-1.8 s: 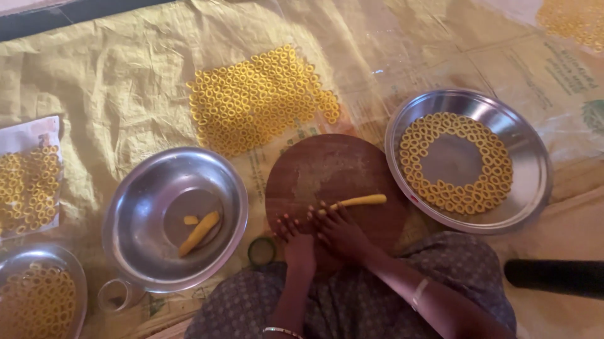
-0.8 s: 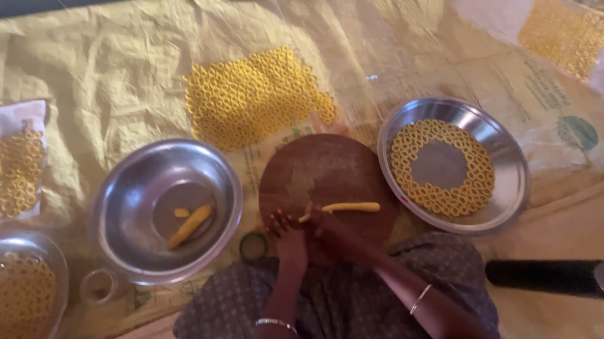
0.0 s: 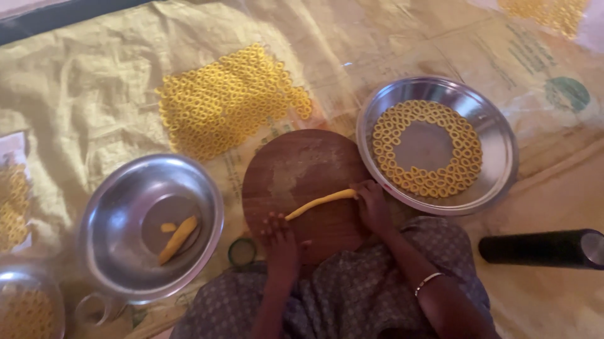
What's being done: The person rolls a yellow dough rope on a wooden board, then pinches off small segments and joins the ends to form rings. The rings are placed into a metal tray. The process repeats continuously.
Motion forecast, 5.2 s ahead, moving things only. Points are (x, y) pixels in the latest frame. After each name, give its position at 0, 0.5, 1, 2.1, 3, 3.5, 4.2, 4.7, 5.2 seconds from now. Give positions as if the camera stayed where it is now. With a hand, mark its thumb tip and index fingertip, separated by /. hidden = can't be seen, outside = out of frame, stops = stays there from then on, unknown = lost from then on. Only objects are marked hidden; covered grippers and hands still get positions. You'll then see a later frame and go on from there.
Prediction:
long yellow dough rope: (322, 200) (322, 197) (319, 204) (323, 193) (320, 200) (314, 208) (329, 196) (331, 190) (327, 195)
left hand: (311, 238)/(280, 212) (313, 201)/(284, 181) (320, 246)/(295, 214) (327, 223)/(303, 195) (318, 233)/(295, 202) (276, 223)/(272, 217) (268, 236)/(253, 221) (272, 231)/(259, 216) (281, 229)/(264, 217)
right hand: (359, 197)/(353, 186) (346, 204)/(350, 182) (350, 201)/(342, 178) (351, 202)/(349, 182) (352, 203)/(348, 185) (353, 203)/(348, 191) (282, 235)/(279, 212) (292, 225)/(287, 203) (330, 202)/(323, 184)

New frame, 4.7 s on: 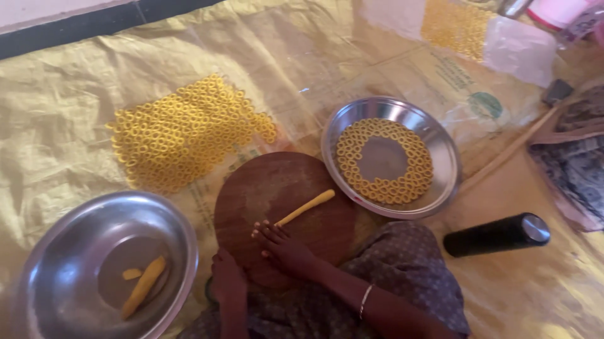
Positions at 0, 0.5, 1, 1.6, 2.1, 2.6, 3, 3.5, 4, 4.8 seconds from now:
long yellow dough rope: (297, 212) (294, 217) (294, 217) (294, 217) (288, 218) (291, 208) (288, 209) (285, 204) (283, 205) (291, 215)
right hand: (264, 254)/(255, 232) (305, 222)/(297, 204) (516, 242)/(541, 227) (272, 240)/(265, 218) (276, 237)/(271, 226) (247, 240)/(239, 219) (254, 257)/(242, 236) (246, 253)/(236, 232) (243, 252)/(234, 231) (249, 251)/(241, 228)

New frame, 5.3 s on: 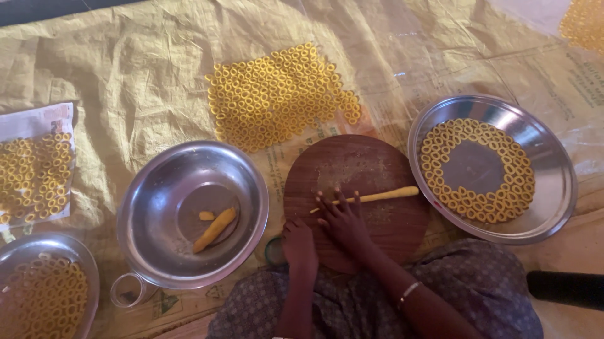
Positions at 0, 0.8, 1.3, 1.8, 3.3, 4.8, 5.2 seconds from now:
left hand: (298, 231)/(291, 222) (297, 230)/(290, 223) (298, 232)/(291, 223) (298, 232)/(291, 221) (303, 241)/(292, 225) (296, 235)/(288, 225) (306, 248)/(290, 226)
right hand: (320, 222)/(318, 198) (329, 229)/(328, 205) (328, 220)/(329, 197) (331, 215)/(331, 192) (345, 236)/(346, 211) (347, 232)/(348, 206) (345, 226)/(349, 199)

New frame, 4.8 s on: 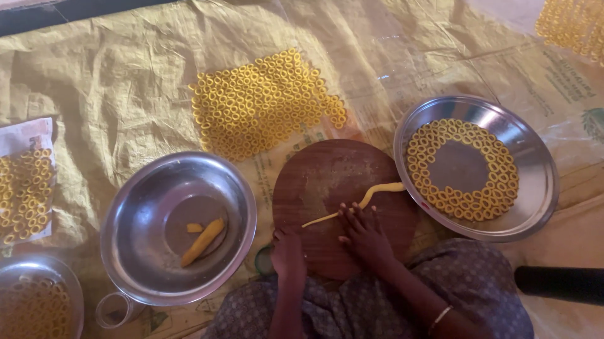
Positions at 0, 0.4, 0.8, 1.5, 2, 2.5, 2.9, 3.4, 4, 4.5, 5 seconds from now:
long yellow dough rope: (361, 205) (361, 201) (362, 199) (363, 192) (361, 188) (354, 194) (352, 192) (340, 198) (342, 195) (345, 199) (347, 199)
left hand: (289, 239)/(281, 229) (300, 252)/(283, 230) (299, 252)/(283, 230) (289, 240)/(281, 231) (297, 253)/(278, 226) (289, 242)/(279, 226) (303, 221)/(303, 211) (308, 218)/(304, 221) (304, 216)/(303, 216) (307, 215)/(305, 216) (310, 213)/(306, 218)
right hand: (340, 235)/(340, 208) (337, 229)/(340, 201) (340, 226)/(342, 200) (339, 213)/(342, 189) (338, 209)/(343, 184) (356, 193)/(354, 174) (350, 216)/(345, 211) (318, 229)/(318, 218) (330, 219)/(321, 216) (329, 216)/(324, 212) (326, 220)/(322, 216)

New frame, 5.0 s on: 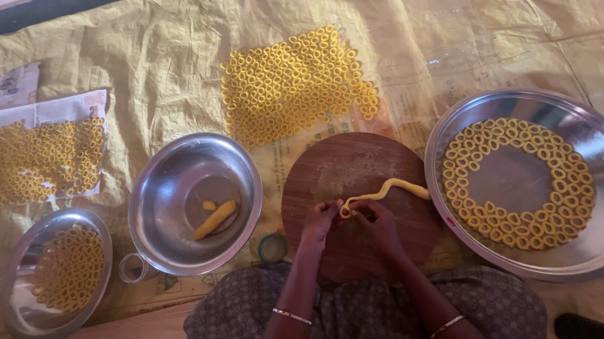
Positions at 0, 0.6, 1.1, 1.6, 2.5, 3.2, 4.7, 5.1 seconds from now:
long yellow dough rope: (381, 194) (384, 188) (379, 191) (380, 193) (383, 189) (389, 184) (399, 182) (398, 181)
small yellow dough ring: (345, 212) (340, 209) (327, 215) (316, 220) stops
left hand: (342, 202)/(339, 205) (338, 212)/(334, 205) (334, 218)/(335, 207) (313, 214)/(311, 209) (343, 213)/(337, 203) (358, 210)/(357, 209) (366, 197)/(365, 198) (366, 203)/(366, 199)
right hand: (353, 213)/(351, 207) (357, 209)/(351, 196) (344, 222)/(341, 204) (338, 223)/(338, 214) (387, 198)/(386, 190) (360, 225)/(366, 216) (380, 206)/(379, 200) (382, 205)/(379, 195)

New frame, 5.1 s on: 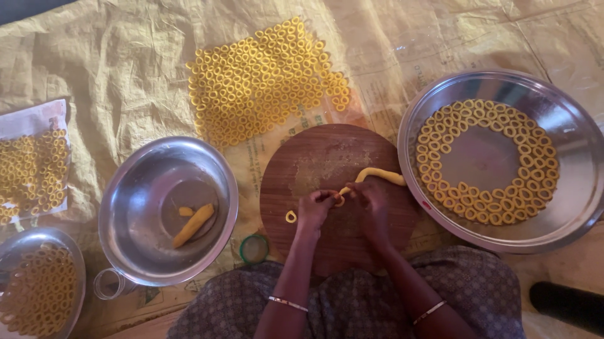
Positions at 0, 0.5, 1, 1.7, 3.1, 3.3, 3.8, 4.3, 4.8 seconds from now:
small yellow dough ring: (339, 200) (331, 198) (322, 197) (331, 194) (340, 197) (338, 196) (338, 195) (341, 198) (345, 195)
left hand: (337, 196)/(337, 192) (328, 204)/(327, 194) (318, 196)/(317, 190) (329, 197)/(328, 190) (326, 196)/(334, 197) (329, 201)/(331, 194) (336, 201)/(334, 196) (333, 200)/(338, 201) (338, 198)/(341, 194)
right hand: (351, 197)/(348, 188) (340, 205)/(337, 195) (340, 204)/(335, 191) (336, 198)/(335, 191) (349, 194)/(345, 191) (346, 197)/(344, 191) (346, 198)/(341, 192) (351, 193)/(344, 195) (350, 190)/(347, 187)

